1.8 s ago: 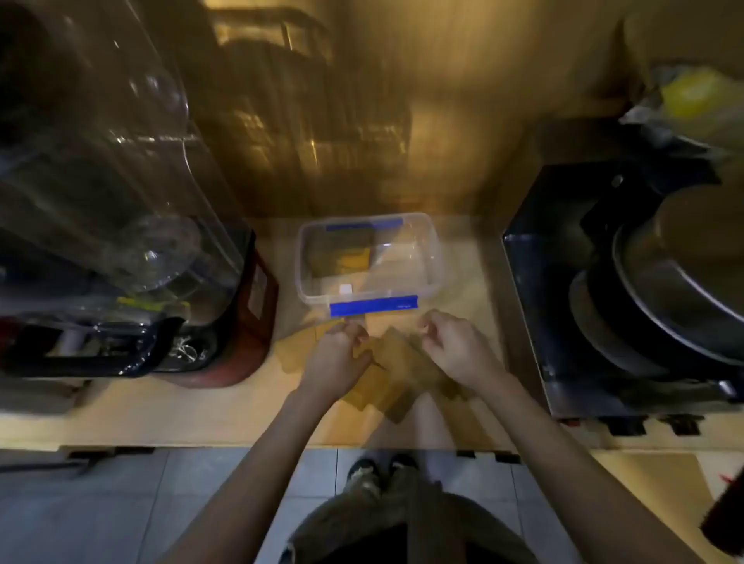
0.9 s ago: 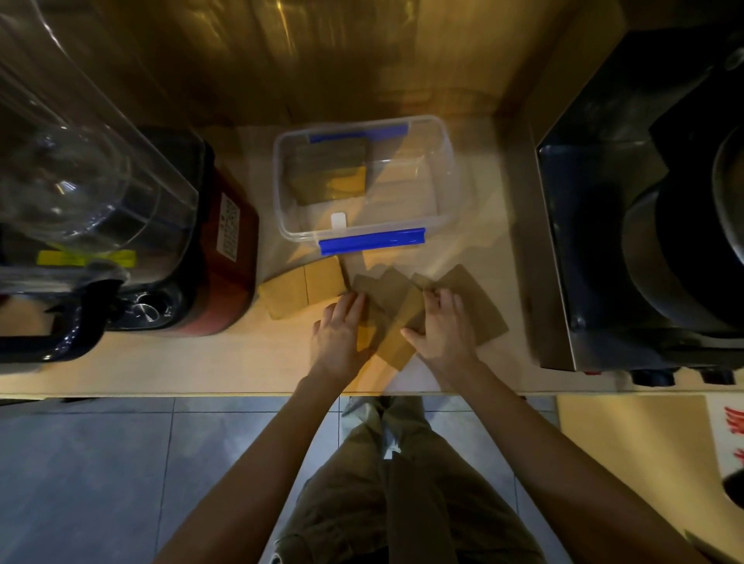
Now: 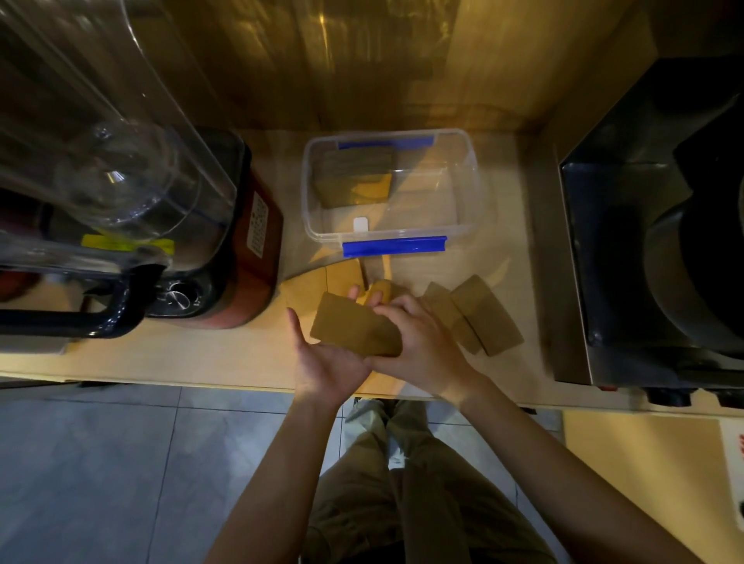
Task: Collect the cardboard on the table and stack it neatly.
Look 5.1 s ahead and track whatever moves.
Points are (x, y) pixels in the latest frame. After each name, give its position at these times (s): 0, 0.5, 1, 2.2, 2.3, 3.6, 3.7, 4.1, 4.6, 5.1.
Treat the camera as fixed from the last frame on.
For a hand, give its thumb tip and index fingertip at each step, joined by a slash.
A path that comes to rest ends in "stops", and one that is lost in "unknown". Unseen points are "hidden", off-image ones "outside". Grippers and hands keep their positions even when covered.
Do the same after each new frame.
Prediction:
brown cardboard sleeve stack: (356, 326) (336, 343) (332, 345) (359, 340) (365, 341) (373, 337) (370, 338) (373, 338) (368, 339) (346, 336)
brown cardboard sleeve: (401, 341) (397, 340) (402, 312) hidden hidden hidden hidden hidden hidden hidden
brown cardboard sleeve: (450, 316) (450, 316) (450, 316) (450, 316) (450, 316) (447, 307) (447, 308) (446, 311) (423, 285) (351, 321)
left hand: (297, 301)/(364, 288) (282, 311)/(337, 302) (270, 316)/(334, 298) (308, 306)/(356, 290) (316, 304)/(364, 291) (330, 297)/(367, 288) (323, 299)/(362, 290) (329, 301)/(364, 289) (320, 298)/(363, 288) (302, 306)/(364, 285)
right hand: (363, 358)/(371, 304) (404, 345)/(419, 320) (406, 342)/(429, 304) (466, 327)/(494, 297) (474, 336)/(509, 305) (441, 314)/(458, 293) (447, 324)/(473, 292) (448, 331)/(471, 299) (415, 311)/(445, 277) (349, 351)/(376, 303)

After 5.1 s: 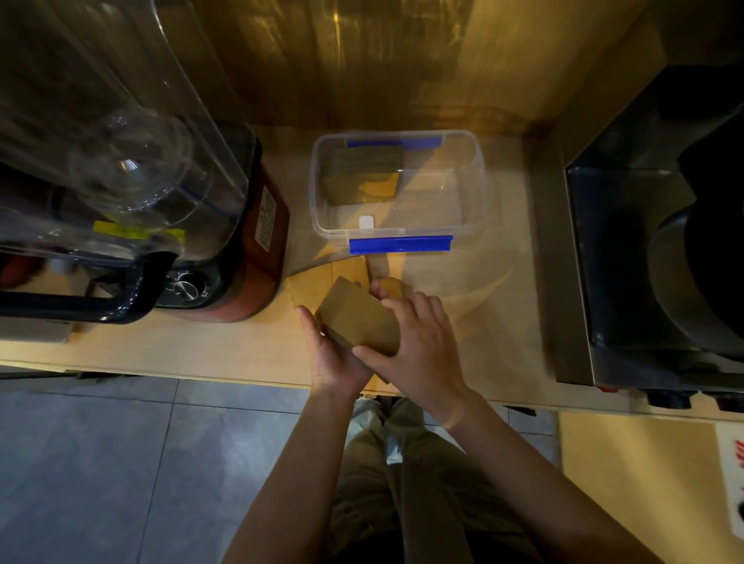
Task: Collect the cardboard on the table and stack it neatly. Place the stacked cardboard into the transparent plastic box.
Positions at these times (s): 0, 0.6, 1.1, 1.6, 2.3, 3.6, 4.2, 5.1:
brown cardboard sleeve stack: (352, 331) (336, 343) (306, 353) (305, 346) (302, 345) (399, 318) (396, 311) (337, 291)
brown cardboard sleeve: (389, 290) (389, 290) (379, 302) (398, 294) (301, 332) hidden hidden hidden
left hand: (311, 300)/(371, 282) (295, 307)/(325, 298) (256, 320)/(294, 309) (256, 310)/(299, 301) (250, 310)/(316, 294) (371, 326)/(360, 302) (368, 321)/(358, 294) (294, 298)/(295, 297)
right hand: (355, 346)/(383, 299) (389, 319)/(406, 303) (353, 322)/(406, 305) (370, 317)/(425, 302) (319, 371)/(320, 308) (427, 324)/(425, 303) (427, 316)/(430, 292) (368, 274)/(368, 268)

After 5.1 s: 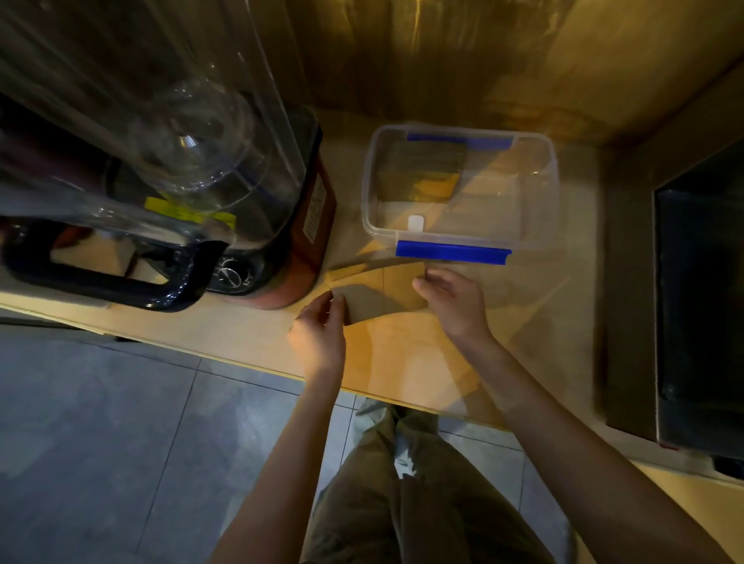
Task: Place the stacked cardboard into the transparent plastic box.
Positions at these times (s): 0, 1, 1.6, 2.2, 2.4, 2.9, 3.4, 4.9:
brown cardboard sleeve stack: (379, 293) (367, 288) (387, 306) (439, 318) (436, 322) (435, 318) (436, 314) (445, 187)
left hand: (334, 295)/(334, 294) (348, 296)/(332, 286) (371, 335)/(352, 300) (422, 339)/(405, 287) (434, 337)/(397, 281) (416, 332)/(399, 290) (409, 328)/(397, 293) (423, 207)/(407, 163)
right hand: (415, 280)/(415, 274) (393, 277)/(389, 271) (417, 323)/(415, 286) (458, 339)/(484, 288) (442, 338)/(471, 289) (446, 338)/(467, 297) (459, 337)/(467, 294) (467, 212)/(476, 176)

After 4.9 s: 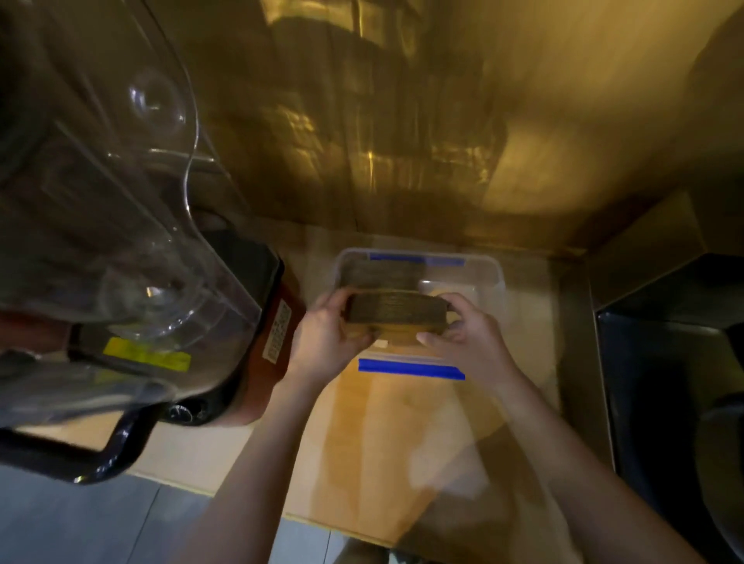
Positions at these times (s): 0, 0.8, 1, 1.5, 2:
brown cardboard sleeve stack: (396, 313) (387, 310) (386, 308) stops
left hand: (377, 331)/(362, 291) (359, 317)/(354, 287) (357, 316)/(350, 282) (342, 311)/(347, 284) (335, 320)/(333, 275)
right hand: (418, 337)/(426, 302) (395, 328)/(409, 305) (395, 325)/(409, 303) (394, 334)/(408, 311) (418, 333)/(414, 323)

